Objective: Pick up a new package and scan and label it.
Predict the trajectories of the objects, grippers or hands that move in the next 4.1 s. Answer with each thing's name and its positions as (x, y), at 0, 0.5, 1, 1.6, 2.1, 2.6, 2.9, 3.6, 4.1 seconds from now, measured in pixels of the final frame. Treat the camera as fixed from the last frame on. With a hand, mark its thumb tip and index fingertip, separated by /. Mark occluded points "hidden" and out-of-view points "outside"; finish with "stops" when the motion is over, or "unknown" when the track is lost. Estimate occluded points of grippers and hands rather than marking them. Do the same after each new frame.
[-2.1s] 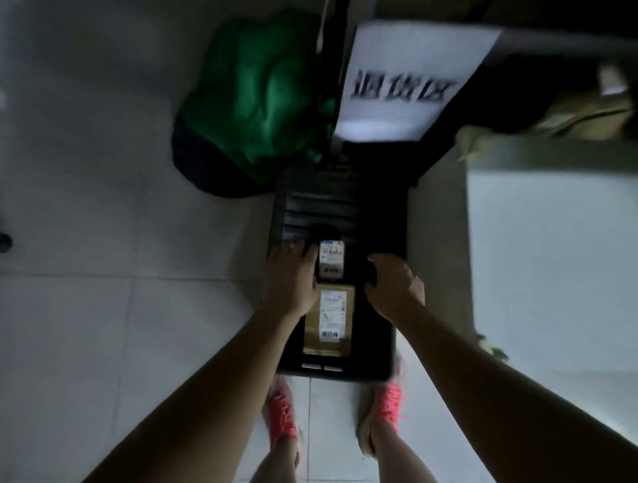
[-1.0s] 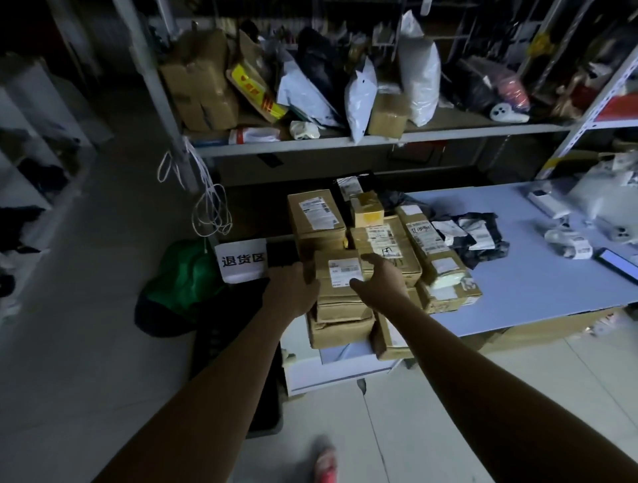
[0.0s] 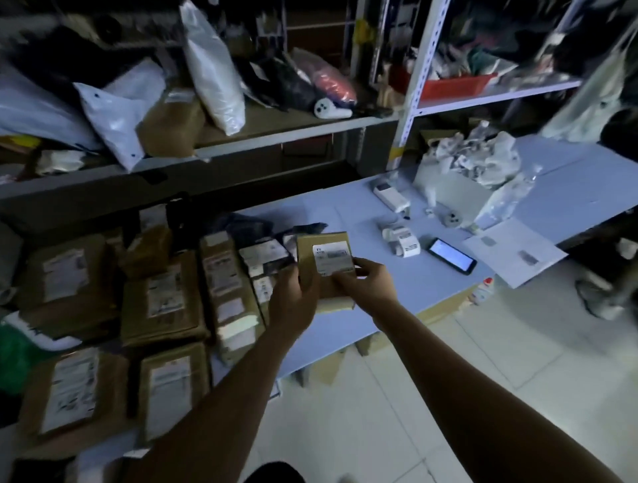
small brown cardboard box: (326, 267) (382, 262) (389, 258) (399, 257) (379, 255) (379, 255) (380, 254) (384, 252) (389, 248)
black handheld phone scanner: (452, 256) (452, 256) (452, 256) (446, 257) (438, 245) (450, 241) (455, 239) (455, 251) hidden
left hand: (319, 269)/(316, 269) (388, 266)/(374, 262) (409, 259)/(374, 252) (417, 260)/(380, 253) (393, 262)/(359, 250) (393, 262)/(359, 249) (392, 262)/(360, 249) (396, 254)/(368, 258) (389, 250)/(374, 248)
right hand: (337, 275)/(339, 262) (391, 265)/(392, 260) (426, 245)/(424, 229) (440, 259)/(443, 243) (434, 253)/(416, 233) (448, 253)/(425, 232) (451, 253)/(429, 230) (446, 261)/(441, 241) (405, 234)/(402, 228)

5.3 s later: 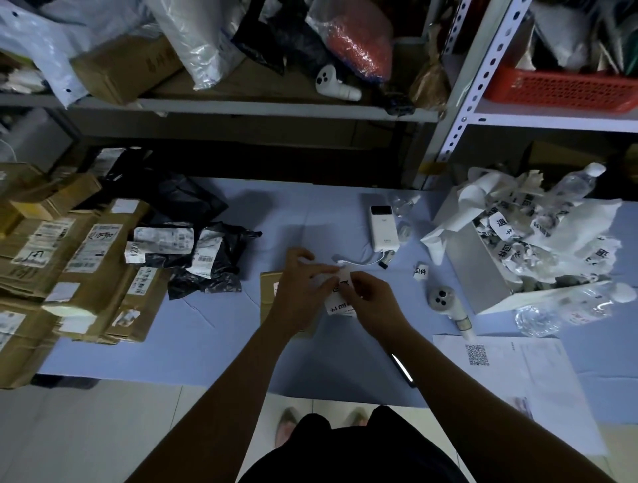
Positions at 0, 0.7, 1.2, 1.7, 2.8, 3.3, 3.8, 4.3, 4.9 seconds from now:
small brown cardboard box: (284, 302) (284, 302) (284, 302) (284, 302) (251, 292) outside outside outside (45, 276)
strip of white return stickers: (341, 295) (336, 306) (369, 291) stops
white return sticker: hidden hidden (292, 290) (286, 298) (250, 307) outside outside outside (36, 286)
left hand: (334, 277)/(333, 265) (314, 285)/(320, 285) (298, 284)/(277, 278) (277, 296)/(270, 284) (229, 309)/(230, 297) outside outside outside (21, 288)/(28, 279)
right hand: (343, 285)/(338, 285) (345, 302)/(341, 299) (318, 286)/(309, 286) (295, 299)/(304, 291) (268, 306)/(262, 291) outside outside outside (31, 287)/(43, 280)

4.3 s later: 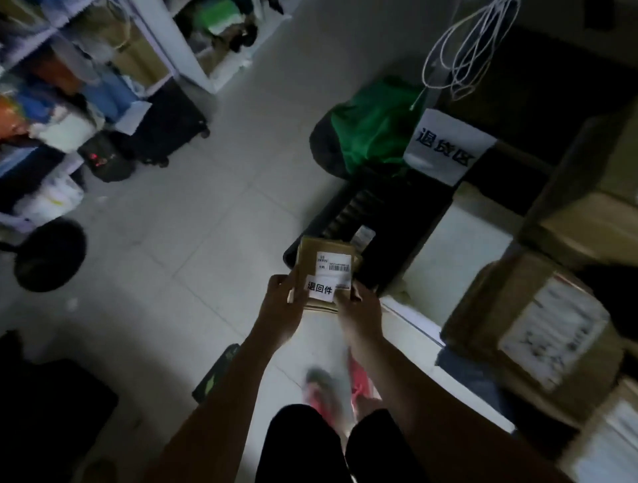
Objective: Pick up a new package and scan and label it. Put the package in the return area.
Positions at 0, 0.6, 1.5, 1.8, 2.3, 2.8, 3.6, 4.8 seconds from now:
small brown cardboard box: (325, 273) (374, 198) (380, 219) (380, 219) (380, 219) hidden hidden hidden
tall brown cardboard box with barcode label: (598, 199) (598, 199) (598, 199) (598, 199) (598, 199) outside outside outside
white return sticker: (320, 289) (365, 206) (371, 211) (371, 211) hidden hidden hidden hidden
left hand: (304, 281)/(302, 263) (355, 203)/(360, 193) (365, 184)/(376, 164) (372, 140)/(388, 114) (571, 245)/(584, 178) (630, 182)/(573, 177) outside outside
right hand: (338, 288)/(339, 279) (368, 209)/(377, 205) (387, 206)/(398, 194) (408, 164)/(420, 149) (589, 288)/outside outside unknown

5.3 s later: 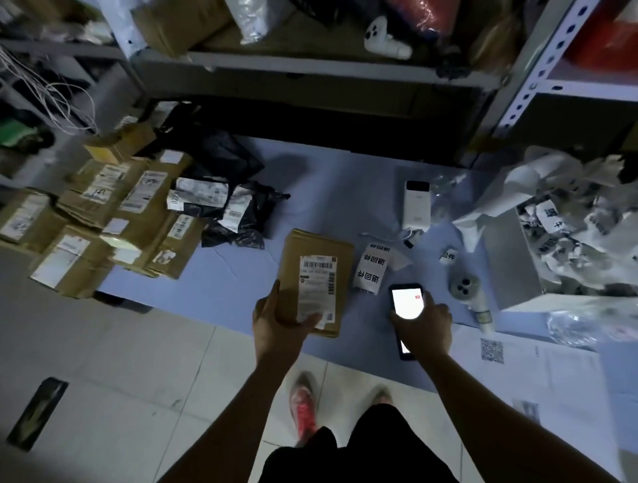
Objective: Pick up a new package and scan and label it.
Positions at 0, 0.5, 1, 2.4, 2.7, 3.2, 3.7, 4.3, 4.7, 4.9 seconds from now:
tall brown cardboard box with barcode label: (314, 282) (300, 263) (295, 261) (313, 263) stops
black handheld phone scanner: (410, 319) (381, 307) (387, 316) (411, 339) stops
strip of white return stickers: (373, 268) (373, 268) (373, 268) (361, 244) (353, 241) (364, 261) (366, 258) (380, 255) (389, 253) (393, 252)
white return sticker: hidden hidden hidden hidden hidden hidden hidden (328, 215) (309, 226) (303, 249)
left hand: (319, 318)/(282, 277) (300, 294)/(266, 257) (292, 291)/(263, 254) (368, 220)/(353, 187) (354, 213)/(355, 182) (360, 229)/(366, 231) (356, 219)/(358, 231) (320, 205)/(323, 189) (300, 219)/(301, 215) (297, 240)/(297, 236)
right hand: (386, 316)/(415, 300) (365, 316)/(381, 265) (365, 327)/(385, 275) (374, 251)/(372, 236) (360, 242)/(356, 236) (366, 244)/(370, 228) (367, 239)/(373, 225) (330, 215)/(334, 207) (317, 228)/(328, 216) (310, 253)/(318, 244)

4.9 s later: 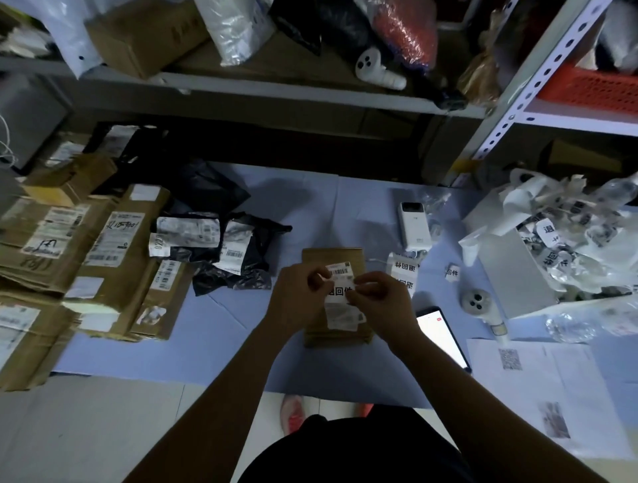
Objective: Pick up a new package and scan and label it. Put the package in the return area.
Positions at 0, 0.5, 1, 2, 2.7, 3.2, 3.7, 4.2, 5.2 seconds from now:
tall brown cardboard box with barcode label: (337, 298) (335, 294) (267, 282) outside outside (47, 270) (59, 275) (77, 279) (57, 286)
white return sticker: (338, 291) (329, 318) (265, 324) outside outside (32, 280) (45, 286) (58, 289) (50, 298)
left hand: (330, 282)/(330, 278) (321, 314)/(310, 302) (250, 339)/(232, 303) outside outside (24, 284)/(26, 270) (37, 288)/(38, 276) (54, 292)/(57, 280) outside
right hand: (348, 295)/(354, 284) (350, 325)/(357, 316) (293, 325)/(298, 296) outside outside (43, 288)/(53, 284) (64, 287)/(69, 287) (72, 292)/(83, 289) outside

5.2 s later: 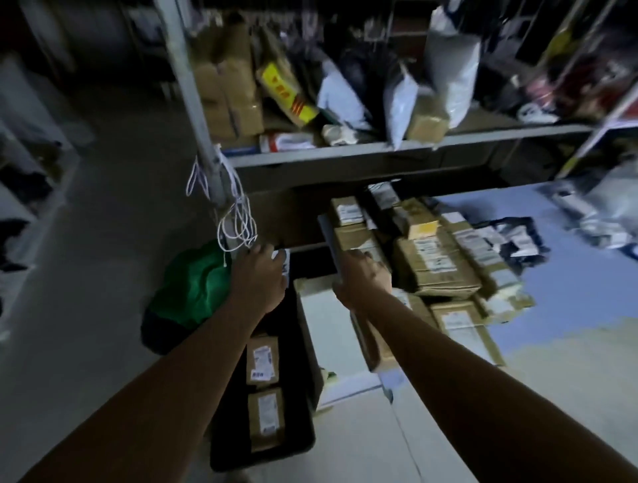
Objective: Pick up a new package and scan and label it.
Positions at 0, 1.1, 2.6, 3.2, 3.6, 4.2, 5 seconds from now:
brown cardboard box with handwritten label: (389, 329) (384, 327) (621, 261) (630, 263) (626, 262) (626, 251) (615, 251)
left hand: (284, 275)/(280, 254) (395, 334)/(379, 331) outside/(635, 252) outside outside/(636, 253) outside/(629, 243) outside/(614, 245)
right hand: (336, 279)/(338, 262) (416, 328)/(421, 323) outside outside outside outside outside

